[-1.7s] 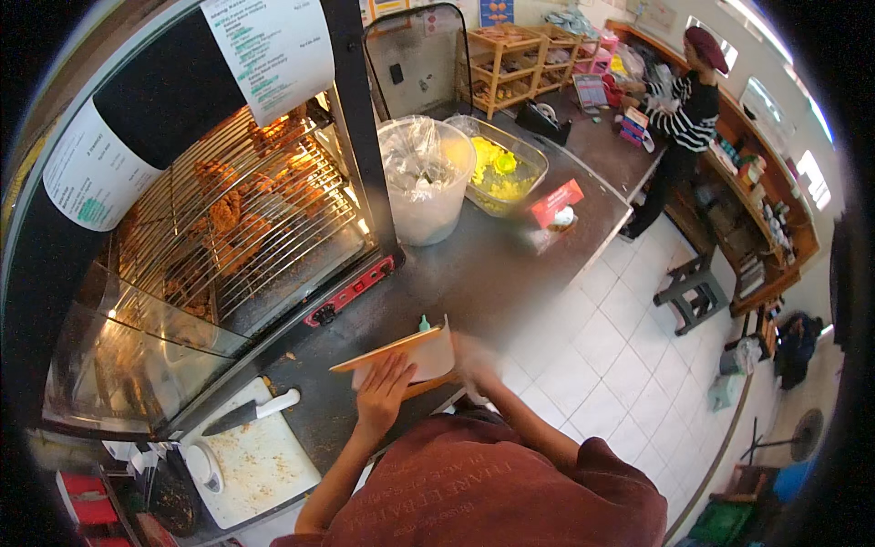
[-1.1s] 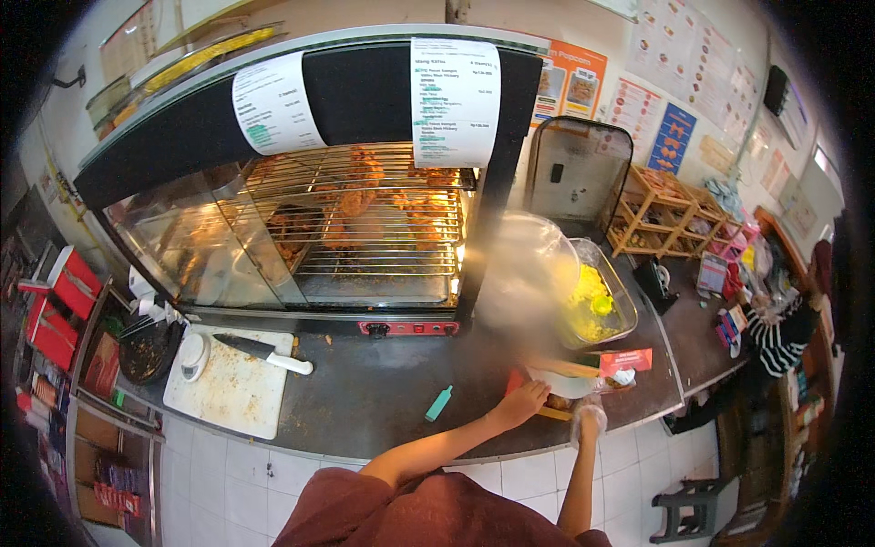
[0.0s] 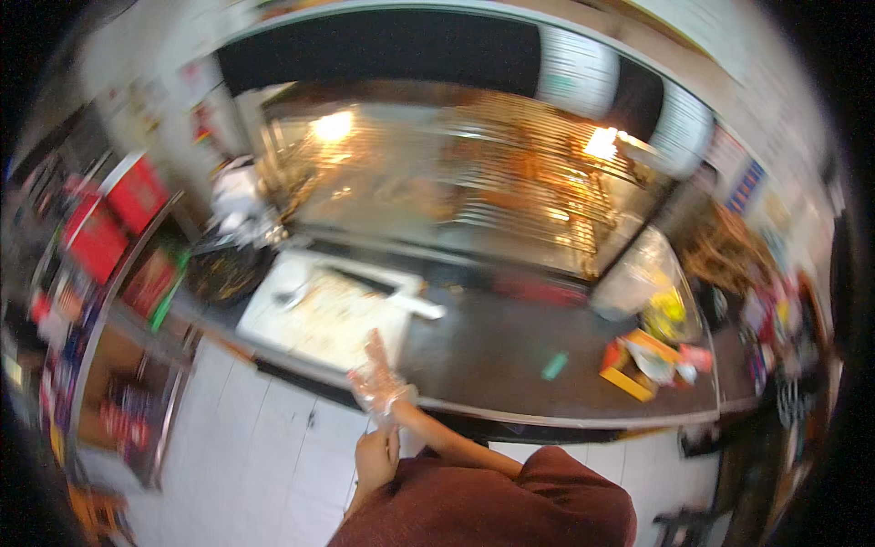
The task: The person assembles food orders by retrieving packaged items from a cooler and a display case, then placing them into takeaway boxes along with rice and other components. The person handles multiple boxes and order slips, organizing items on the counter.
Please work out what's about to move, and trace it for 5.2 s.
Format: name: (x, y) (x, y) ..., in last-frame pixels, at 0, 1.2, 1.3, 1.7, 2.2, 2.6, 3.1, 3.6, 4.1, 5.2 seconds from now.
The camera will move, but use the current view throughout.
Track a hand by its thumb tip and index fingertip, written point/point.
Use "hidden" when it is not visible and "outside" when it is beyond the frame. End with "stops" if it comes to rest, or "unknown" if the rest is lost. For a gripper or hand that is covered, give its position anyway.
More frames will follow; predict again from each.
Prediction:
blue Mang Katsu box: hidden (216, 410) (216, 410) (216, 410) (214, 397) (219, 390) (237, 390) (242, 391) (247, 392) (248, 466)
left hand: (402, 434)/(398, 434) (322, 497)/(334, 499) (291, 484)/(302, 485) (242, 450)/(245, 448) (222, 424)/(219, 421) (236, 422)/(236, 419) (250, 416)/(255, 413) (257, 418)/(261, 420) (271, 418)/(269, 423) (277, 495)/(267, 509)
right hand: (342, 374)/(380, 331) (293, 403)/(299, 403) (291, 388)/(300, 388) (245, 375)/(252, 377) (227, 382)/(231, 383) (231, 381)/(234, 380) (249, 388)/(249, 386) (264, 390)/(260, 388) (244, 391)/(239, 388) (234, 456)/(238, 459)

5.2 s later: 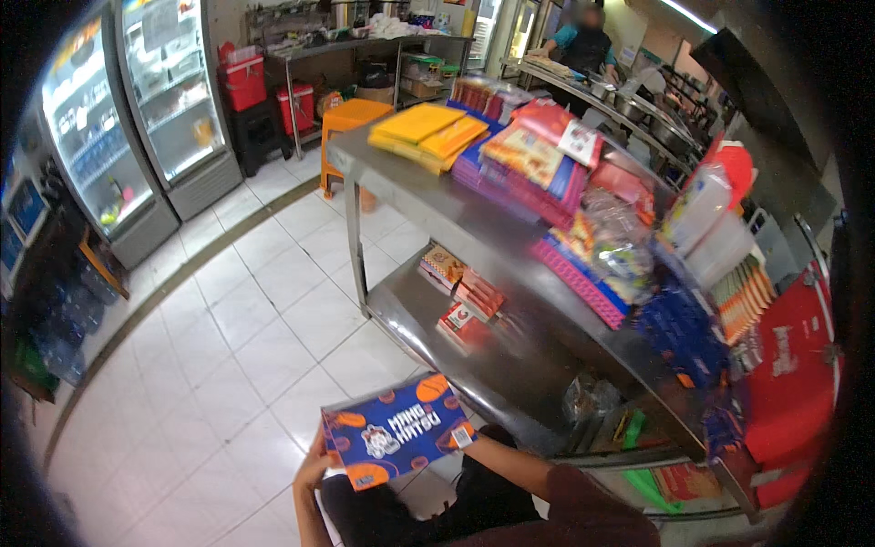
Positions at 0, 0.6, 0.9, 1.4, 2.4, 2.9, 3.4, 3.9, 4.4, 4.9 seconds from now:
blue Mang Katsu box: (398, 429) (435, 376) (500, 425) hidden hidden hidden hidden hidden hidden hidden
left hand: (341, 460)/(328, 419) (390, 366)/(418, 362) (481, 390)/(494, 404) outside unknown
right hand: (421, 398)/(418, 390) (539, 412)/(530, 400) (541, 516)/(542, 492) unknown

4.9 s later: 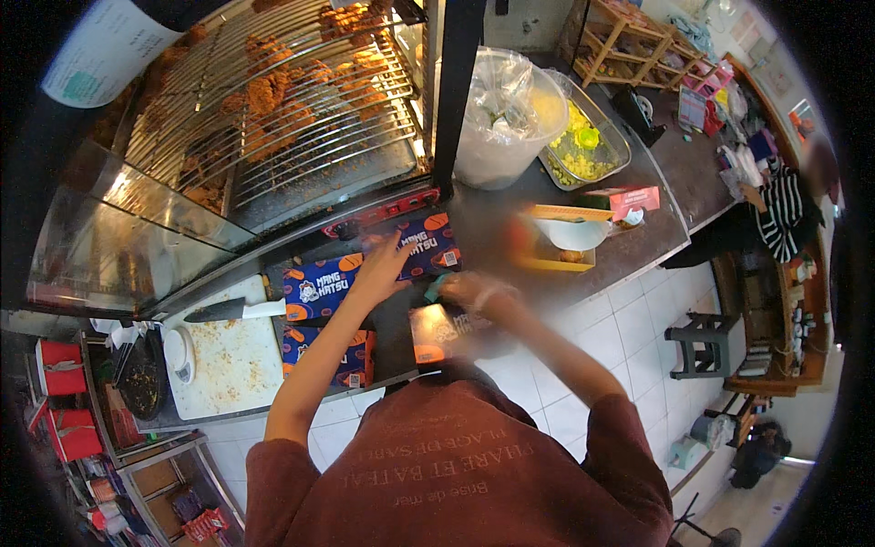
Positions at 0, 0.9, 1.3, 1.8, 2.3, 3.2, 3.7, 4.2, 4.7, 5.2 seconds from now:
blue Mang Katsu box: (458, 332) (458, 332) (458, 332) (458, 332) (440, 307) (446, 300) (456, 294) (435, 329) stops
blue Mang Katsu box: (414, 246) (409, 243) (409, 243) (409, 243) (413, 241) (404, 240) (408, 229) (394, 232) stops
green highlighter: (436, 289) (497, 234) (462, 239) hidden hidden hidden hidden hidden hidden (458, 238)
white wrapped rice portion: hidden hidden hidden hidden hidden (391, 261) (405, 257) (417, 231) (427, 207) (397, 241)
white wrapped rice portion: hidden hidden hidden hidden hidden hidden hidden (476, 291) (458, 300) (442, 321)
sliding glass door: (130, 246) (119, 235) (124, 244) (145, 234) (169, 224) stops
left hand: (406, 273)/(412, 242) (200, 175)/(165, 206) (289, 202)/(233, 199) (117, 263)/(127, 263) (369, 268)/(363, 241) (399, 231)/(400, 220) (404, 241)/(401, 233) (441, 224)/(439, 228) (421, 189)/(437, 194) (376, 244)/(417, 227)
right hand: (460, 302)/(445, 288) (493, 250)/(504, 246) (467, 244)/(474, 227) (475, 313)/(473, 274) (464, 318)/(441, 283) (455, 326)/(455, 321) (441, 303)/(438, 287) (476, 284)/(479, 274) (454, 286)/(446, 293) (451, 328)/(435, 303)

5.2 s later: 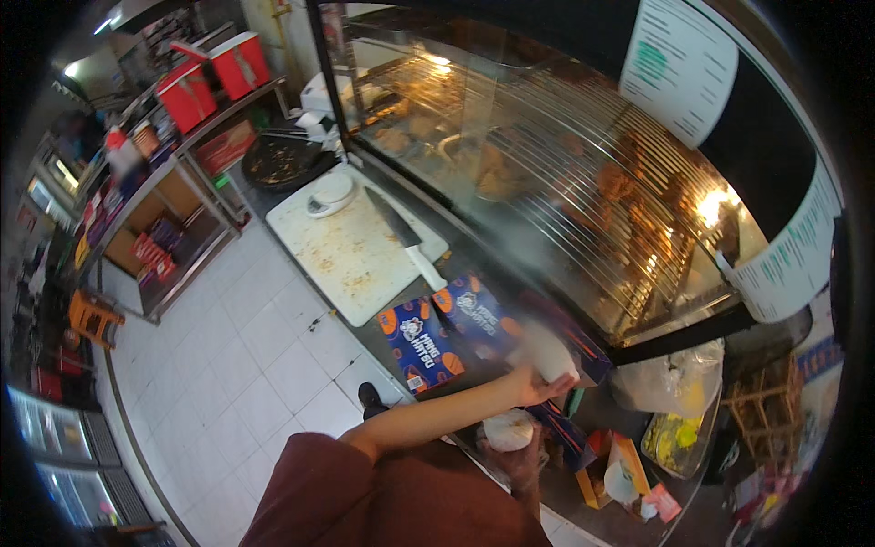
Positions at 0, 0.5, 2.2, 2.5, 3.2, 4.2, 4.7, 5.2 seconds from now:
white wrapped rice portion: (550, 356) (528, 403) (142, 291) (144, 272) (157, 159) hidden hidden hidden
white wrapped rice portion: (509, 429) (514, 478) (255, 160) (215, 151) (188, 148) hidden hidden hidden
red cooler with hinged lid: (239, 66) (239, 66) (239, 66) (239, 66) (239, 66) (239, 66) (227, 49) (185, 45)
left hand: (537, 340)/(566, 363) (510, 381)/(552, 393) (141, 285)/(128, 283) (142, 264)/(132, 266) (152, 157)/(162, 152) (213, 24)/(214, 17) (152, 88)/(152, 87) (160, 93)/(166, 95)
right hand: (509, 440)/(517, 415) (515, 442)/(536, 418) (254, 154)/(253, 142) (216, 145)/(213, 137) (187, 138)/(198, 137) (224, 15)/(229, 16) (230, 40)/(235, 36) (187, 38)/(186, 27)

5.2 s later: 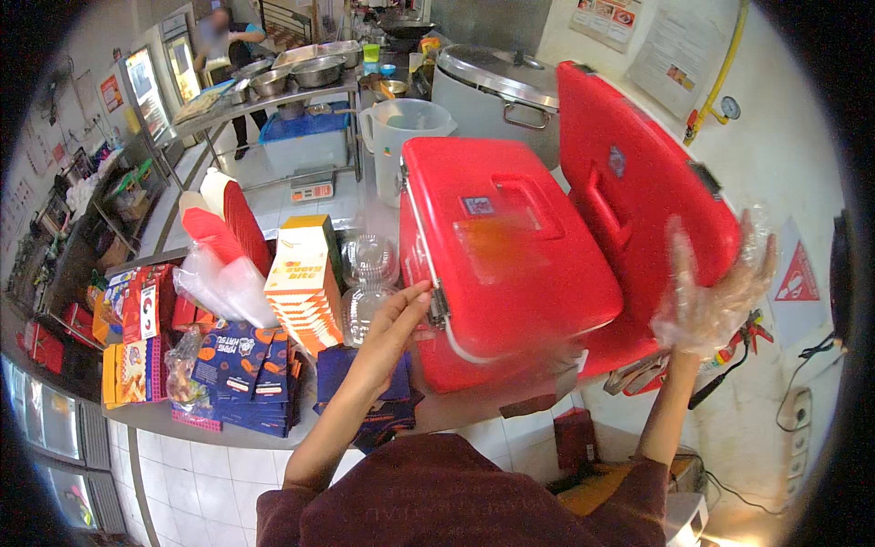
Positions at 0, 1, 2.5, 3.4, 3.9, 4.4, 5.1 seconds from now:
large red cooler with hinged lid: (499, 260) (491, 250) (486, 254) (486, 254) (501, 263) (487, 279) (487, 279)
orange sauce packet: (500, 246) (444, 149) hidden hidden hidden hidden hidden
rice balls in red-printed wrappers: hidden hidden hidden hidden (503, 312) (503, 312) (480, 340)
left hand: (422, 297)/(429, 287) (452, 306)/(448, 306) (450, 363)/(457, 366) (406, 325)/(413, 328) (396, 329)/(397, 323) (458, 327)/(466, 309) (450, 299)/(455, 297)
right hand: (686, 237)/(737, 211) (457, 141)/(450, 127) (424, 55)/(432, 54) (448, 340)/(455, 327) (637, 187)/(636, 179) (495, 274)/(498, 271) (485, 328)/(480, 319)

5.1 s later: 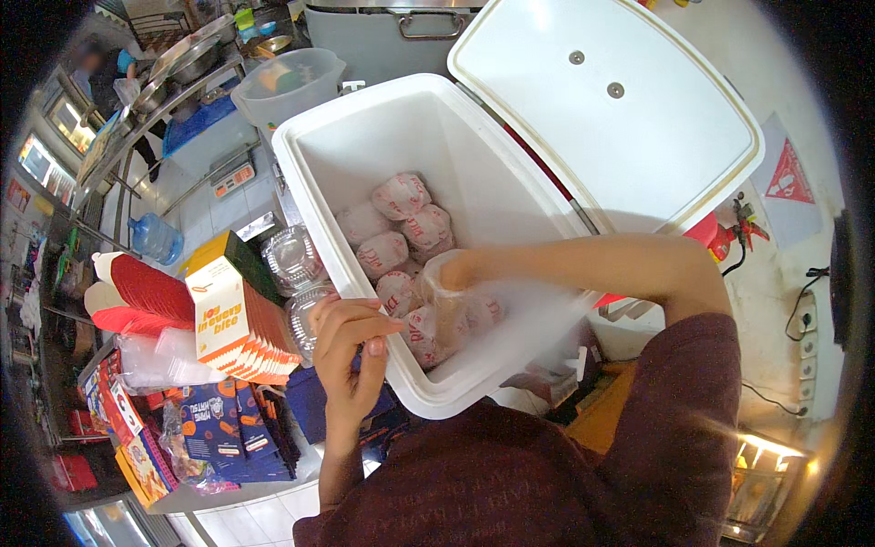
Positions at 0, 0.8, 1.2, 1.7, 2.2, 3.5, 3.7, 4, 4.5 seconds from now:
rice balls in red-printed wrappers: (444, 325) (677, 316) outside outside outside outside outside outside outside
left hand: (385, 335)/(391, 325) (366, 350)/(361, 325) outside/(629, 538) outside outside outside outside outside outside
right hand: (446, 303)/(438, 290) (590, 341)/(587, 286) outside outside outside outside outside outside outside

